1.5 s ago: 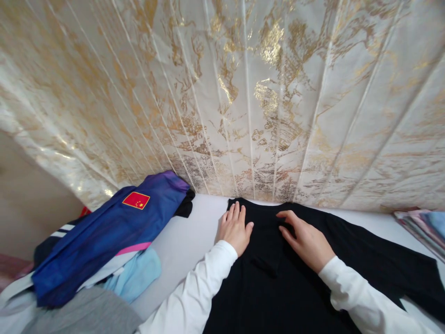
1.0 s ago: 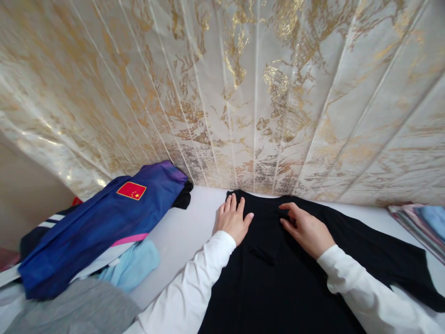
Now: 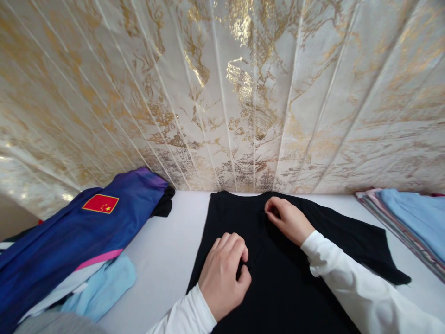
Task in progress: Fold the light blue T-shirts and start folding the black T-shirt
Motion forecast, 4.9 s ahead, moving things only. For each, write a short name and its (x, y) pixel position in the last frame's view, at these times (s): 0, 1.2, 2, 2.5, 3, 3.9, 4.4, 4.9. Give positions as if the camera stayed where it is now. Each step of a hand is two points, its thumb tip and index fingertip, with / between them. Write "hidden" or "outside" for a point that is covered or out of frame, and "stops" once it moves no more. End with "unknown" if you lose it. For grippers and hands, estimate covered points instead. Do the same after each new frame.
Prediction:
black T-shirt: (275, 260) (271, 258) (270, 247) (269, 249) (270, 250) (270, 255) (272, 255) (276, 253)
left hand: (239, 268)/(245, 265) (218, 210)/(226, 206) (214, 191)/(217, 191) (215, 191)/(218, 192) (216, 194)/(215, 192) (225, 201)/(227, 199) (225, 252)/(231, 252) (225, 255)/(232, 253)
right hand: (270, 213)/(267, 212) (267, 217)/(255, 215) (239, 247)/(230, 223) (240, 249)/(236, 220) (240, 247)/(240, 217) (239, 281)/(225, 233) (262, 234)/(250, 214) (275, 210)/(271, 211)

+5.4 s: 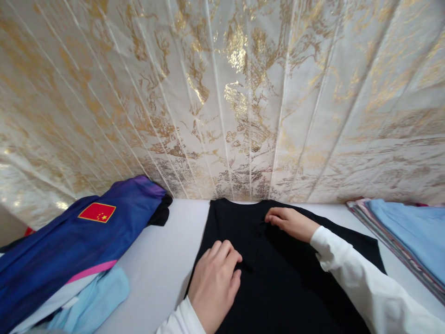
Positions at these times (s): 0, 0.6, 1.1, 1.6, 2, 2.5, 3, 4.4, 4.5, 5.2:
left hand: (235, 270)/(242, 266) (241, 265)/(246, 269) (245, 268)/(250, 270) (243, 274)/(249, 274) (233, 231)/(240, 231) (230, 207)/(232, 210) (230, 206)/(232, 209) (211, 206)/(215, 205) (223, 214)/(221, 207) (233, 262)/(241, 256)
right hand: (269, 217)/(266, 224) (264, 218)/(265, 221) (265, 223)/(260, 220) (268, 220)/(260, 218) (258, 219)/(266, 224) (261, 221)/(268, 224) (266, 216)/(269, 218) (266, 217)/(270, 222) (267, 217)/(270, 222) (273, 225)/(259, 223)

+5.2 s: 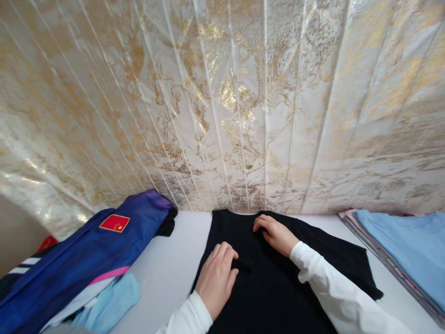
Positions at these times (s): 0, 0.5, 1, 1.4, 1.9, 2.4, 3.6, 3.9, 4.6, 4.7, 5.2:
left hand: (230, 269)/(238, 262) (240, 271)/(249, 268) (241, 273)/(245, 275) (228, 271)/(234, 262) (222, 274)/(242, 269) (230, 279)/(249, 276) (242, 275)/(258, 270) (245, 279)/(253, 278) (232, 238)/(238, 236) (234, 243)/(238, 233) (233, 259)/(237, 255)
right hand: (268, 234)/(255, 233) (265, 231)/(258, 229) (269, 227)/(263, 230) (260, 227)/(260, 228) (265, 226)/(262, 227) (263, 224)/(259, 224) (263, 227)/(259, 228) (264, 226)/(259, 227) (264, 227)/(251, 227) (256, 232)/(242, 227) (258, 247)/(252, 226)

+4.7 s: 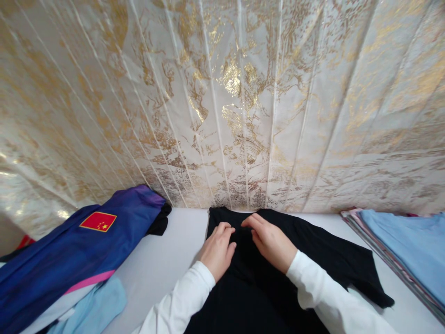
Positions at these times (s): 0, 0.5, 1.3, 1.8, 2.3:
black T-shirt: (266, 271) (266, 271) (266, 272) (266, 273) (267, 286)
left hand: (233, 243)/(237, 232) (232, 262)/(236, 257) (231, 284)/(248, 287) (230, 233)/(222, 215) (229, 311)/(222, 268)
right hand: (257, 231)/(242, 226) (259, 247)/(251, 225) (239, 253)/(230, 231) (231, 263)/(231, 233) (231, 252)/(224, 230)

